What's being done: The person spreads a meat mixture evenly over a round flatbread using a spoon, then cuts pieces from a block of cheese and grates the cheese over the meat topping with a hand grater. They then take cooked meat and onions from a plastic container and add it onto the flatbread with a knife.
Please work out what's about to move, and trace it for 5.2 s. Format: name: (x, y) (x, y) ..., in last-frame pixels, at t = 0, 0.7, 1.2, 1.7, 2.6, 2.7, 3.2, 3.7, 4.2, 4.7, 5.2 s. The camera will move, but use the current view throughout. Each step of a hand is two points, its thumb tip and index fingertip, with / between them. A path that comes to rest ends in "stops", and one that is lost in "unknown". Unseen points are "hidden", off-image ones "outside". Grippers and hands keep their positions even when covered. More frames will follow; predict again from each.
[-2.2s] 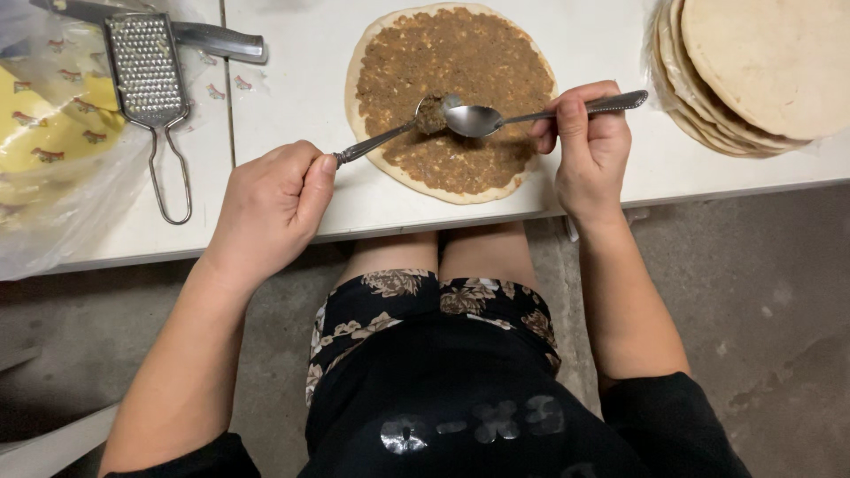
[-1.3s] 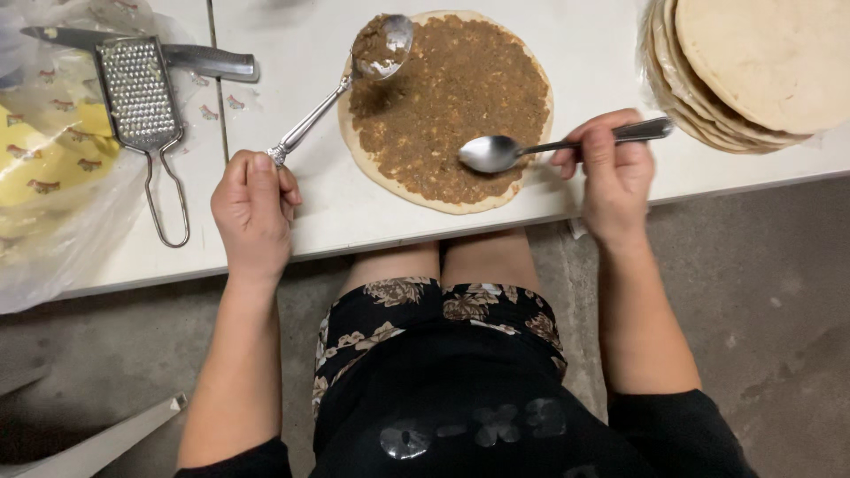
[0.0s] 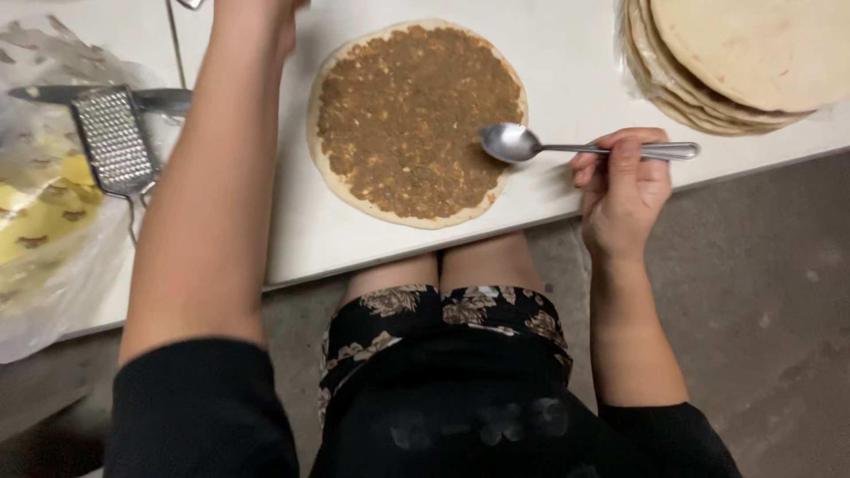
metal tablespoon: (571, 147) (509, 150) (519, 155) (505, 147) (507, 142) (508, 137) (507, 147) (540, 147) (528, 150) (511, 146) (556, 142)
right hand: (626, 140)/(611, 145) (552, 138)/(545, 142) (559, 141)/(553, 150) (545, 128)/(540, 140) (540, 118)/(535, 128) (540, 118)/(534, 128) (555, 120)/(551, 132) (569, 126)/(561, 136) (574, 129)/(566, 138) (553, 128)/(545, 138) (587, 124)/(577, 138)

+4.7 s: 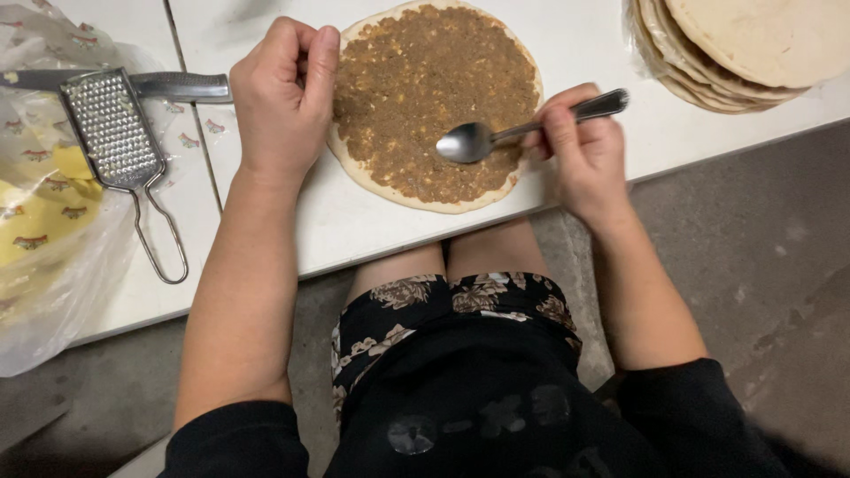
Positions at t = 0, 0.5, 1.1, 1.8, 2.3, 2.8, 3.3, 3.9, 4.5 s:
metal tablespoon: (521, 129) (566, 123) (521, 132) (514, 87) (510, 92) (510, 88) (561, 72) (524, 99) (533, 104)
left hand: (331, 30)/(314, 60) (339, 35)/(327, 61) (351, 37)/(335, 63) (353, 34)/(336, 62) (347, 28)/(333, 56) (340, 25)/(326, 52) stops
right hand: (563, 109)/(555, 119) (599, 103)/(588, 118) (561, 108)/(552, 118) (544, 63)/(537, 75) (548, 57)/(539, 70) (549, 56)/(542, 69) (591, 46)/(579, 62) (567, 60)/(558, 74) (575, 76)/(566, 89)

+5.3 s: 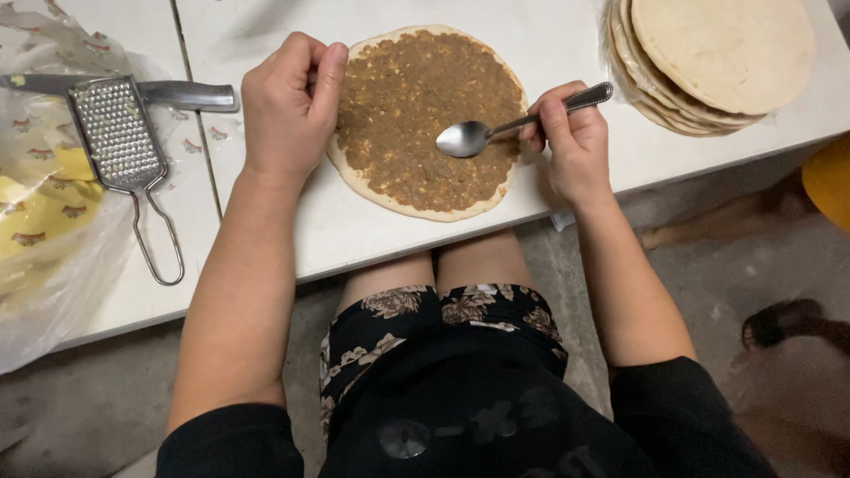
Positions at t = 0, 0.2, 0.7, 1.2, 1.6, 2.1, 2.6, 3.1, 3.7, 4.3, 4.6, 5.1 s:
metal tablespoon: (515, 122) (530, 113) (528, 114) (536, 119) (532, 118) (506, 149) (531, 137) (527, 144) (536, 158) (539, 144) (530, 145) (563, 135)
left hand: (339, 47)/(323, 73) (337, 46)/(323, 71) (339, 48)/(323, 73) (359, 58)/(334, 88) (572, 452)/(580, 433) outside outside/(692, 467) (533, 367)/(505, 353) (331, 185)/(312, 198) (337, 194)/(323, 201) (332, 192)/(318, 203) (328, 208)/(315, 219)
right hand: (557, 95)/(548, 105) (570, 89)/(561, 101) (563, 91)/(555, 104) (581, 92)/(570, 105) (575, 93)/(565, 104) (547, 116)/(541, 125) (571, 112)/(562, 124) (566, 120)/(560, 127) (579, 144)/(573, 148) (586, 124)/(578, 135) (573, 125)/(567, 136) (603, 119)/(597, 126)

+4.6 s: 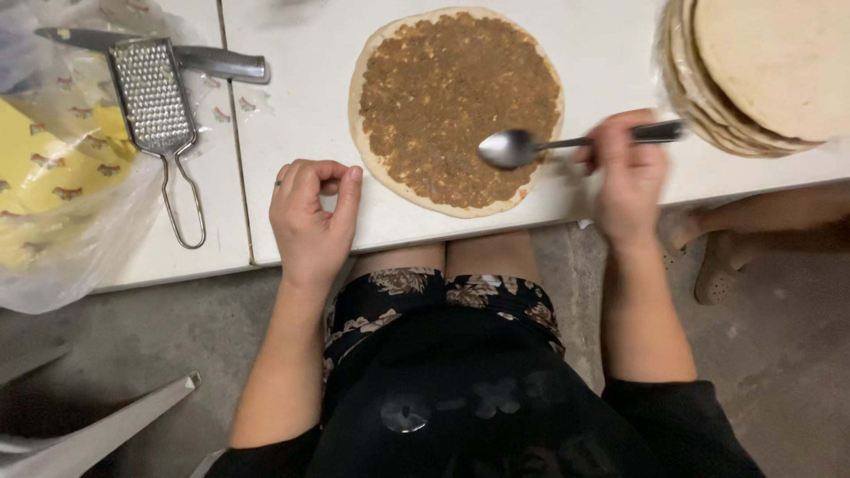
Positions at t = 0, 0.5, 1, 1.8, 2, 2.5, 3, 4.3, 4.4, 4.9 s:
metal tablespoon: (566, 143) (610, 128) outside outside outside outside stops
steel kitchen knife: (169, 53) (169, 53) (169, 53) (169, 53) (169, 53) (169, 53) (169, 53) (169, 53) (169, 53) (197, 68)
left hand: (356, 170)/(342, 179) (351, 185)/(337, 195) (352, 194)/(343, 199) (360, 198)/(350, 202) (362, 196)/(352, 201) (366, 183)/(355, 185) (160, 164)/(115, 161) (175, 217)/(173, 199) (186, 242)/(185, 221) (203, 223)/(169, 201)
right hand: (616, 126)/(608, 136) (649, 123)/(642, 129) outside outside outside outside (538, 39)/(546, 13) (318, 131)/(319, 107) (299, 122)/(294, 92) (273, 95)/(247, 58)

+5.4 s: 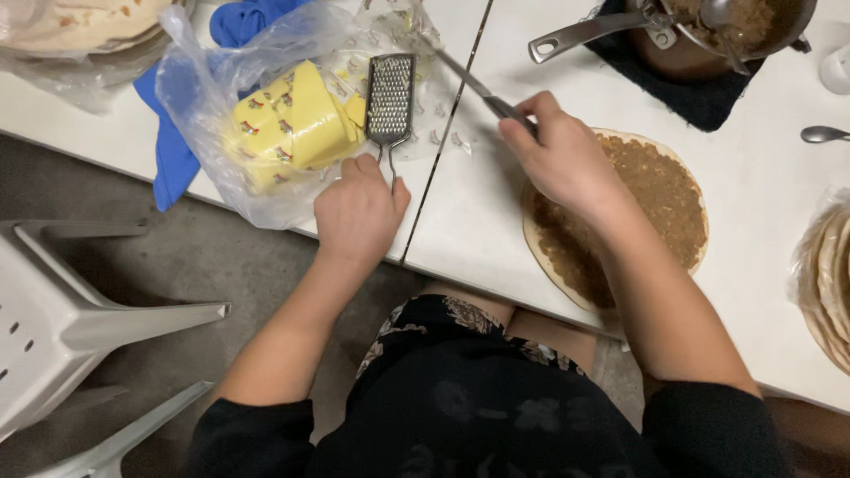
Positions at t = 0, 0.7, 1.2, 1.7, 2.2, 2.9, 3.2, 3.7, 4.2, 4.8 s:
steel kitchen knife: (475, 85) (410, 147) (367, 145) (372, 157) (373, 166) (385, 158) (380, 150) (383, 125) (367, 121) (367, 141)
metal hand grater with wire handle: (389, 109) (398, 87) stops
yellow cheese block in printed wrapper: (286, 125) (286, 125) (309, 123) (310, 128) (312, 131) (304, 126) (302, 128) (297, 128) (303, 121) (308, 124)
left hand: (401, 183)/(371, 178) (349, 149)/(279, 74) (320, 190)/(289, 131) (322, 194)/(274, 109) (323, 199)/(275, 116) (312, 193)/(267, 111) (306, 194)/(259, 112) (296, 196)/(258, 101) (314, 186)/(274, 78) (314, 194)/(279, 82)
right hand: (502, 126)/(521, 122) (431, 185)/(422, 165) (385, 198)/(385, 145) (389, 228)/(387, 164) (396, 236)/(390, 178) (409, 185)/(389, 155) (403, 188)/(393, 147) (395, 158)/(398, 136) (384, 158)/(400, 158) (391, 178)/(392, 171)

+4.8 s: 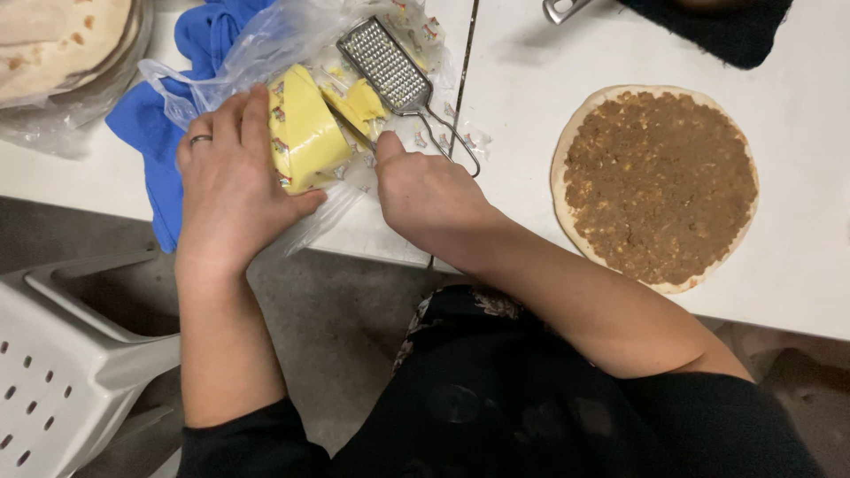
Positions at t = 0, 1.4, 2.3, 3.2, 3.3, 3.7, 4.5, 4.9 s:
steel kitchen knife: (365, 139) (392, 141) (379, 123) (375, 133) (371, 121) (370, 120) (384, 135) (394, 152)
yellow cheese block in printed wrapper: (297, 133) (294, 130) (276, 135) (286, 123) (287, 119) (306, 112) (310, 116) (311, 126)
left hand: (316, 202)/(257, 87) (311, 197)/(253, 82) (339, 225)/(335, 207) (313, 193)/(310, 187) (320, 185)/(318, 182) (347, 179)/(340, 187) (359, 195)/(352, 198) (358, 196)/(352, 207)
right hand: (397, 175)/(397, 166) (388, 147)/(404, 169) (394, 143)/(410, 140) (391, 171)/(392, 117) (391, 164)/(393, 112) (389, 166)/(405, 137) (400, 178)/(423, 171) (406, 187)/(424, 173)

